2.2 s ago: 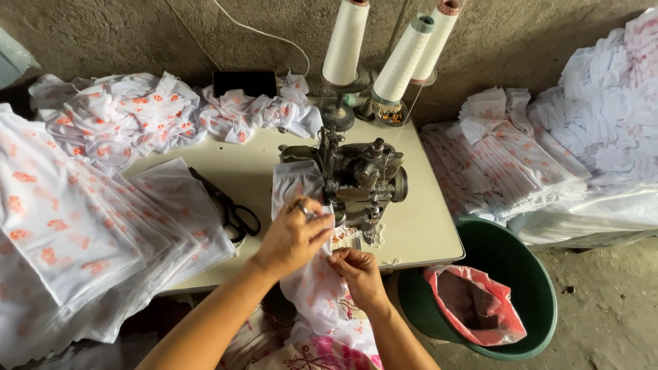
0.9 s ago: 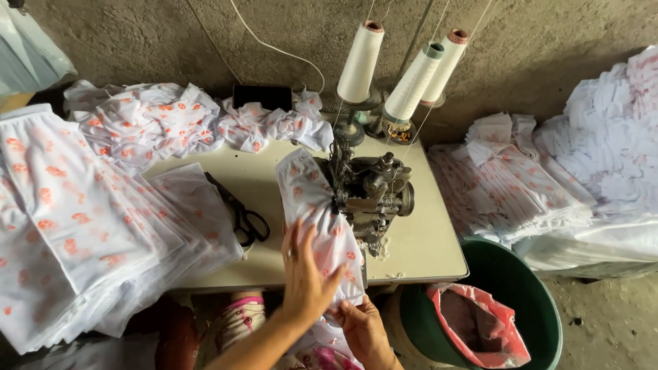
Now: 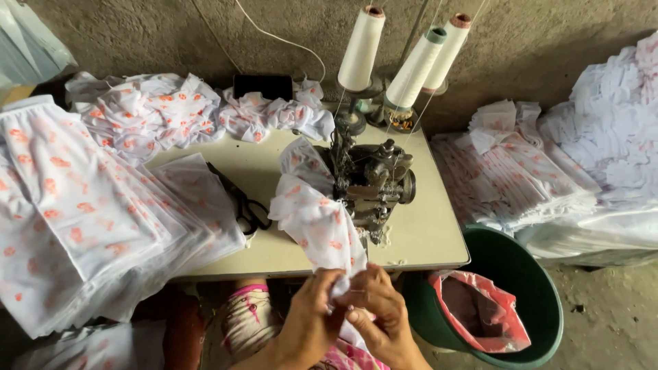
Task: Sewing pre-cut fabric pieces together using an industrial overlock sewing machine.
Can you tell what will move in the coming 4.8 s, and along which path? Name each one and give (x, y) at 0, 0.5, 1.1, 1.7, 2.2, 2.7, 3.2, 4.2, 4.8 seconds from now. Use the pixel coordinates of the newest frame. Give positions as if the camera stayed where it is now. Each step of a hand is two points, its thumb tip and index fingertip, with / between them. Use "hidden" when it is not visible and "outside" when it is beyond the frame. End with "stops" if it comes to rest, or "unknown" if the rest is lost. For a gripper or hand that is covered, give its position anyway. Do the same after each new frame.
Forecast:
white baby pants with orange print: (317, 218) (322, 227) (319, 226) (328, 227) (325, 227) (318, 232) (315, 216) (305, 194) (311, 196)
left hand: (347, 301)/(346, 277) (328, 296)/(321, 297) (329, 302)/(321, 306) (372, 321)/(374, 308) (372, 331)/(377, 320) (281, 201)/(270, 203) (343, 217)/(342, 199) (339, 222)/(338, 209) (315, 166)/(312, 149)
right hand: (347, 314)/(337, 302) (360, 278)/(360, 280) (353, 284)/(370, 295) (382, 313)/(398, 290) (387, 310)/(388, 303) (348, 308)/(356, 296) (349, 309)/(349, 306) (332, 263)/(341, 262) (335, 227)/(336, 219)

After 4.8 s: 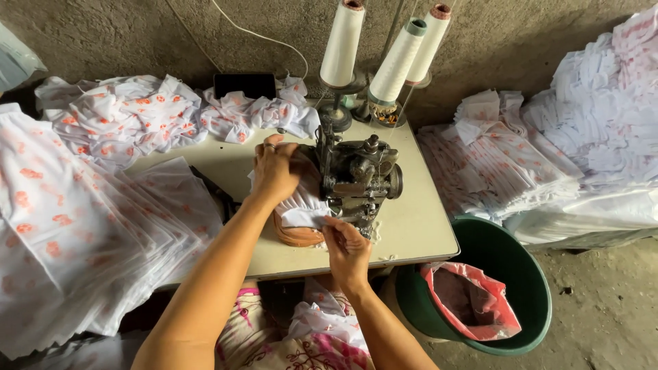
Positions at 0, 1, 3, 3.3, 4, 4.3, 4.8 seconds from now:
white baby pants with orange print: (298, 197) (284, 199) (247, 332) (228, 366) outside (22, 247) (41, 209)
left hand: (301, 166)/(297, 149) (257, 177)/(246, 173) unknown
right hand: (323, 228)/(324, 220) (325, 227)/(328, 206) (296, 331)/(312, 331) (294, 330)/(287, 334) (11, 113)/outside (123, 227)/(118, 213) (205, 325)/(193, 312)

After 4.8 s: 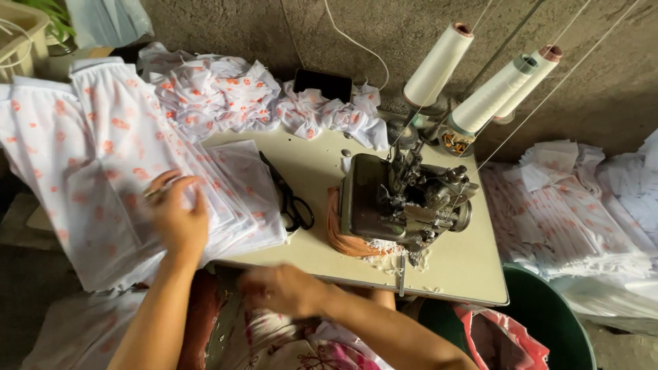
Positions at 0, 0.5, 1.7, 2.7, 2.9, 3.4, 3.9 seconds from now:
white baby pants with orange print: (344, 337) (352, 332) (337, 282) (363, 283) (371, 240) (376, 198) (371, 201)
left hand: (193, 187)/(197, 179) (315, 147)/(317, 144) (286, 264)/(274, 258) (298, 98)/(289, 83) (298, 84)/(295, 71) (311, 74)/(310, 76) (311, 113)/(312, 86)
right hand: (250, 302)/(240, 286) (381, 344)/(379, 338) (389, 287)/(395, 284) (371, 259)/(378, 251) (367, 237)/(369, 235) (367, 214)/(368, 220) (361, 219)/(366, 222)

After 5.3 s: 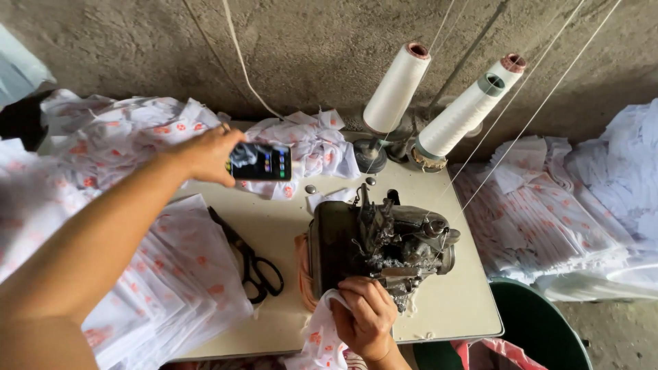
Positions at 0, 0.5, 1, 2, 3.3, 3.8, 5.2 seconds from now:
white baby pants with orange print: (321, 337) (316, 341) (320, 361) outside outside outside outside
left hand: (231, 186)/(246, 142) (261, 163)/(271, 142) (296, 208)/(291, 199) (306, 187)/(286, 165) outside outside outside
right hand: (335, 296)/(338, 293) (336, 291)/(339, 291) (343, 303)/(340, 299) outside outside outside outside

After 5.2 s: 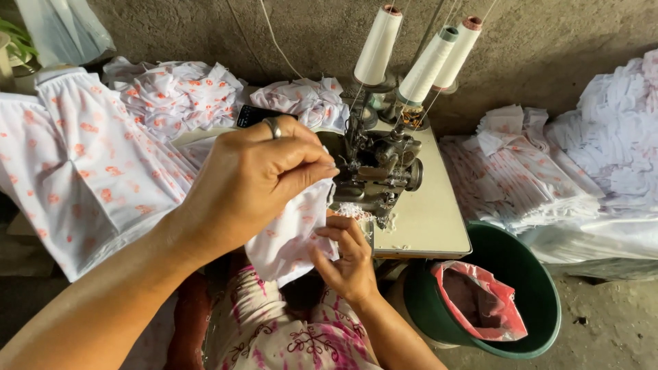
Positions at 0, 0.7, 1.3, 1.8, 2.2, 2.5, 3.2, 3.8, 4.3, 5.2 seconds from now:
white baby pants with orange print: (293, 231) (290, 228) (322, 245) (331, 247) (332, 246) (329, 244) (328, 228) (329, 214) (326, 210) (340, 223)
left hand: (332, 170)/(330, 157) (294, 163)/(294, 158) (347, 184)/(343, 178) (341, 212)/(351, 183) (349, 202)/(355, 180) (350, 199)/(354, 182) (350, 206)/(351, 184) (352, 198)/(345, 181) (350, 204)/(350, 194) (321, 275)/(317, 271)
right hand: (313, 245)/(316, 233) (316, 256)/(315, 255) (327, 280)/(323, 281) (342, 286)/(345, 288) (346, 282)/(348, 281) (337, 279)/(336, 275) (346, 254)/(347, 253) (349, 228)/(348, 229) (353, 222)/(350, 234) (388, 305)/(398, 311)

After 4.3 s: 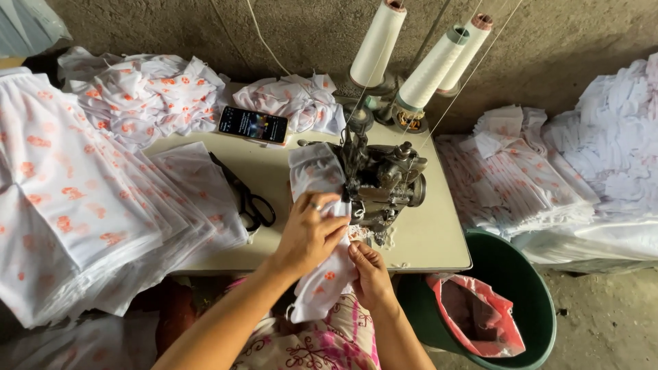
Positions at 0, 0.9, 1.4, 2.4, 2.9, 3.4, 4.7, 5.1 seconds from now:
white baby pants with orange print: (322, 234) (340, 260) (337, 256) (335, 254) (334, 251) (317, 232) (325, 235) (315, 230)
left hand: (349, 229)/(349, 218) (321, 332)/(317, 327) outside/(384, 359) outside/(370, 351) (359, 318)/(356, 362) (290, 196)/(286, 196) (326, 252)/(340, 244) (337, 266)/(325, 242)
right hand: (351, 246)/(348, 259) (393, 347)/(402, 352) (385, 366)/(389, 367) (388, 366)/outside (388, 350)/(410, 356) (371, 331)/(369, 317) (359, 234)/(355, 233) (357, 234)/(354, 238)

